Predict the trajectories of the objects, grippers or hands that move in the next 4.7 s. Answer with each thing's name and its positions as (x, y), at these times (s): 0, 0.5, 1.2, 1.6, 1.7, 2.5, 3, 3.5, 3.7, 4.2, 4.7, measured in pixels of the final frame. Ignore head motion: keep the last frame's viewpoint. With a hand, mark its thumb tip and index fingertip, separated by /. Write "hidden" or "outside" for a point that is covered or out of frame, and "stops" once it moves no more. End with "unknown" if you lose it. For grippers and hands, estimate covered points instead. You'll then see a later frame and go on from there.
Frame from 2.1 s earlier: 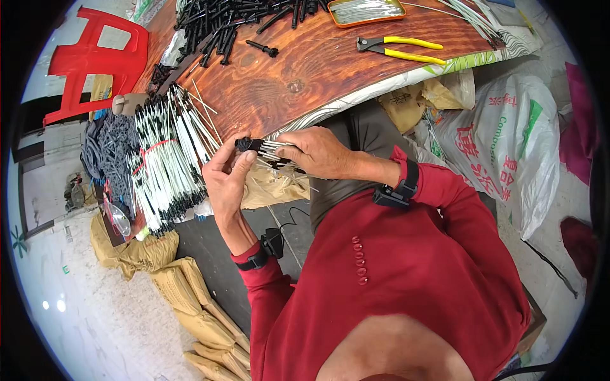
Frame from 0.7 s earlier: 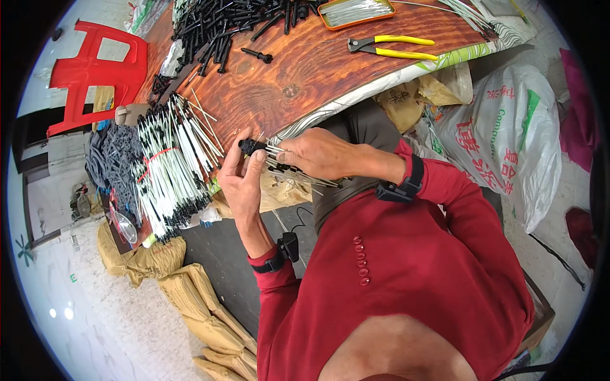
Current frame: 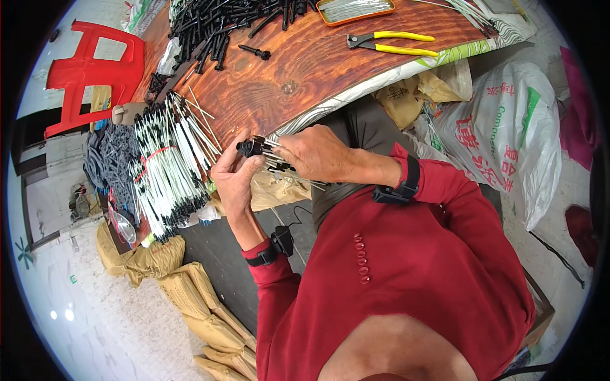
left hand: (260, 157)/(243, 133) (264, 153)/(244, 127) (268, 150)/(251, 126) (264, 150)/(250, 133) (263, 153)/(249, 134) (264, 159)/(249, 135) (263, 153)/(257, 130) (270, 146)/(264, 125) (270, 148)/(263, 130) (260, 159)/(254, 141) (259, 162)/(253, 143)
right hand: (277, 155)/(292, 154) (277, 152)/(292, 152) (282, 153)/(294, 152) (280, 153)/(293, 151) (279, 156)/(294, 153) (280, 157)/(292, 155) (283, 160)/(293, 156) (289, 157)/(301, 153) (288, 160)/(302, 155) (286, 167)/(294, 163) (280, 158)/(294, 159)

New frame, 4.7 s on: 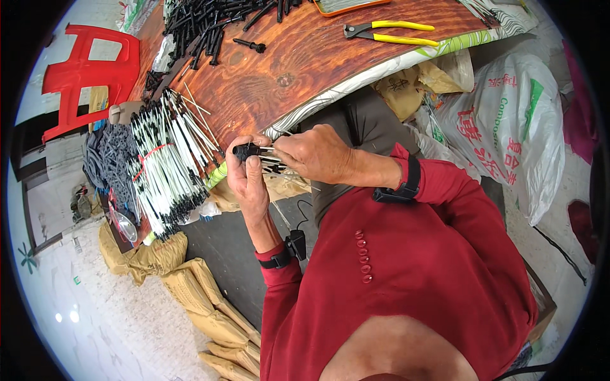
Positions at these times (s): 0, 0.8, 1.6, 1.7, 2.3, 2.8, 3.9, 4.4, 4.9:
umbrella rib assembly with black hub: (264, 157) (263, 164) (278, 154) (280, 154) (291, 150) (298, 150) (302, 148) (305, 152) (306, 152)
yellow-handled cutting pliers: (381, 31) (381, 31) (381, 31) (381, 31) (381, 31) (381, 31) (381, 31) (388, 34) (344, 123)
left hand: (256, 157)/(250, 138) (269, 161)/(258, 145) (278, 148)/(269, 139) (282, 147)/(274, 137) (291, 143)/(283, 130) (298, 141)/(290, 121) (299, 140)/(293, 127) (300, 141)/(296, 123) (304, 142)/(299, 126)
right hand: (278, 153)/(292, 153) (288, 167)/(292, 160) (299, 154)/(306, 145) (298, 147)/(300, 136) (298, 140)/(299, 136) (303, 132)/(291, 126) (313, 129)/(306, 118) (393, 47)/(397, 32) (362, 136)/(362, 125)

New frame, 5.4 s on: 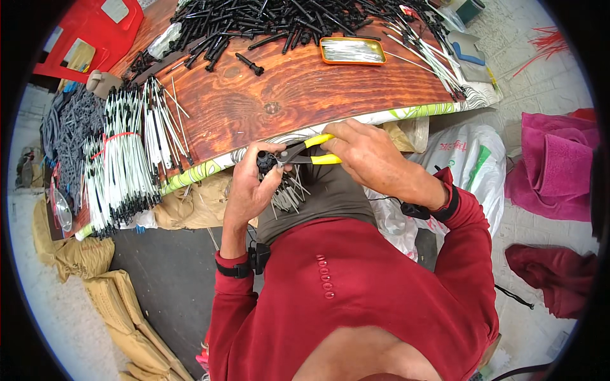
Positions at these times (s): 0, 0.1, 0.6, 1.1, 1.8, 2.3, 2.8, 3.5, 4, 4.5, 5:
umbrella rib assembly with black hub: (278, 175) (278, 176) (278, 178) (283, 179) (289, 186) (281, 185) (280, 185) (277, 184) (265, 180) (262, 182) (266, 180)
yellow-handled cutting pliers: (312, 151) (312, 151) (318, 152) (323, 156) (338, 178) (330, 165) (327, 172) (319, 187) (306, 146) (249, 154) (276, 129)
left hand: (279, 165)/(280, 149) (278, 166)/(279, 150) (280, 173)/(283, 153) (286, 172)/(291, 154) (299, 186)/(302, 158) (292, 185)/(290, 158) (291, 187)/(292, 156) (284, 192)/(289, 165) (270, 181)/(263, 140) (264, 172)/(247, 139) (270, 177)/(256, 147)
right hand: (343, 158)/(331, 144) (342, 161)/(330, 147) (336, 166)/(340, 150) (338, 172)/(339, 157) (339, 185)/(353, 193) (346, 183)/(351, 153) (348, 190)/(347, 165) (338, 170)/(328, 225) (313, 183)/(305, 174) (267, 177)/(268, 150) (274, 161)/(272, 142)

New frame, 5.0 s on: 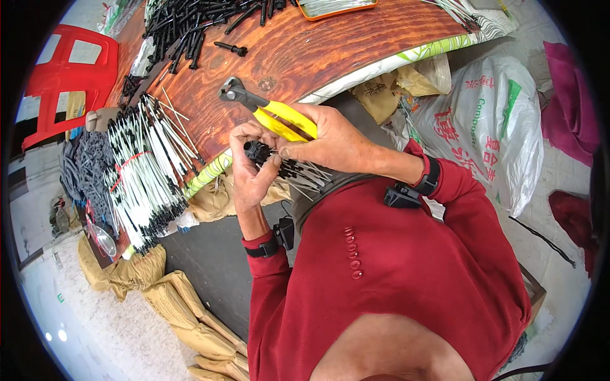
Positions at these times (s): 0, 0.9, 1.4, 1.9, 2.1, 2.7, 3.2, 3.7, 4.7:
umbrella rib assembly with black hub: (276, 162) (279, 164) (286, 161) (290, 158) (289, 158) (281, 167) (282, 167) (272, 175) (278, 178)
yellow-handled cutting pliers: (267, 110) (321, 140) (326, 130) (327, 130) (328, 133) (321, 147) (323, 148) (314, 160) (326, 168)
left hand: (281, 157)/(258, 131) (285, 163)/(266, 132) (291, 159)/(275, 137) (295, 155)/(280, 137) (294, 159)/(274, 128) (292, 162)/(278, 141) (292, 162)/(278, 137) (279, 183)/(271, 148) (288, 183)/(277, 151)
right hand: (276, 142)/(271, 122) (343, 154)/(346, 148) (368, 125)/(337, 132) (363, 132)/(343, 123) (353, 147)/(352, 126) (339, 165)/(337, 145) (336, 165)/(358, 153) (333, 171)/(356, 175) (339, 162)/(347, 180)

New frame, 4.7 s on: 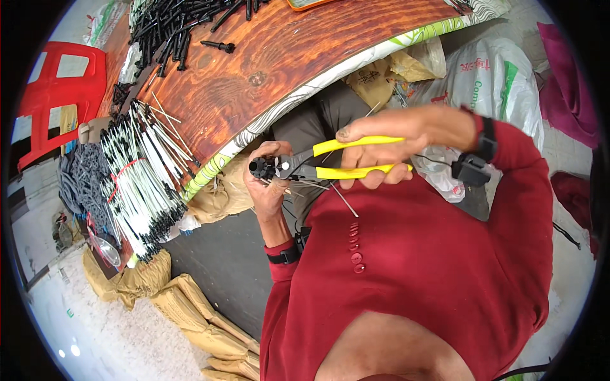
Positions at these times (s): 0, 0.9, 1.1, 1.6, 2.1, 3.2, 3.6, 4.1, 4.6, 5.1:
umbrella rib assembly with black hub: (277, 173) (278, 170) (278, 168) (278, 162) (280, 159) (279, 156) (280, 156) (278, 155) (273, 158) (276, 163)
yellow-handled cutting pliers: (326, 160) (324, 154) (321, 149) (323, 143) (324, 142) (321, 132) (322, 131) (321, 132) (316, 141) (317, 146)
left hand: (288, 178)/(275, 146) (288, 180)/(274, 143) (290, 173)/(276, 141) (293, 160)/(279, 140) (292, 153)/(281, 136) (289, 151)/(282, 131) (288, 151)/(281, 131) (289, 151)/(281, 135) (283, 156)/(276, 137) (289, 162)/(275, 140)
right hand: (339, 153)/(348, 171) (340, 158)/(360, 169) (344, 161)/(358, 156) (362, 145)/(349, 143) (365, 148)/(344, 152) (380, 134)/(329, 144) (380, 136)/(329, 144) (359, 144)/(324, 144) (340, 163)/(343, 146) (336, 163)/(343, 138)

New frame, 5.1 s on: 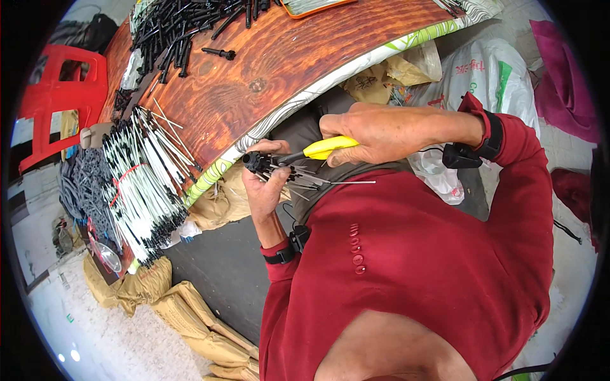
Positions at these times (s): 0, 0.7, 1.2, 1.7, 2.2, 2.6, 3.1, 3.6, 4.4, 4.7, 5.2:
umbrella rib assembly with black hub: (274, 169) (279, 168) (278, 158) (280, 163) (284, 163) (282, 166) (268, 173) (269, 171) (272, 176) (273, 172) (246, 180)
yellow-handled cutting pliers: (315, 150) (318, 146) (319, 144) (318, 133) (322, 132) (311, 138) (295, 149) (294, 157) (301, 155) (298, 157) (292, 69)
left hand: (288, 167)/(273, 146) (293, 164)/(279, 145) (291, 144)/(271, 125) (291, 152)/(278, 139) (298, 154)/(285, 140) (295, 157)/(282, 143) (259, 168)/(257, 148) (261, 167)/(264, 151) (264, 174)/(264, 151) (268, 169)/(264, 148) (212, 178)/(215, 155)
right hand: (333, 166)/(339, 142) (341, 158)/(345, 133) (341, 159)/(348, 141) (347, 148)/(349, 131) (348, 147)/(348, 126) (339, 150)/(344, 143) (318, 160)/(325, 158) (328, 170)/(325, 155) (338, 166)/(335, 153) (330, 169)/(328, 154) (306, 91)/(306, 75)

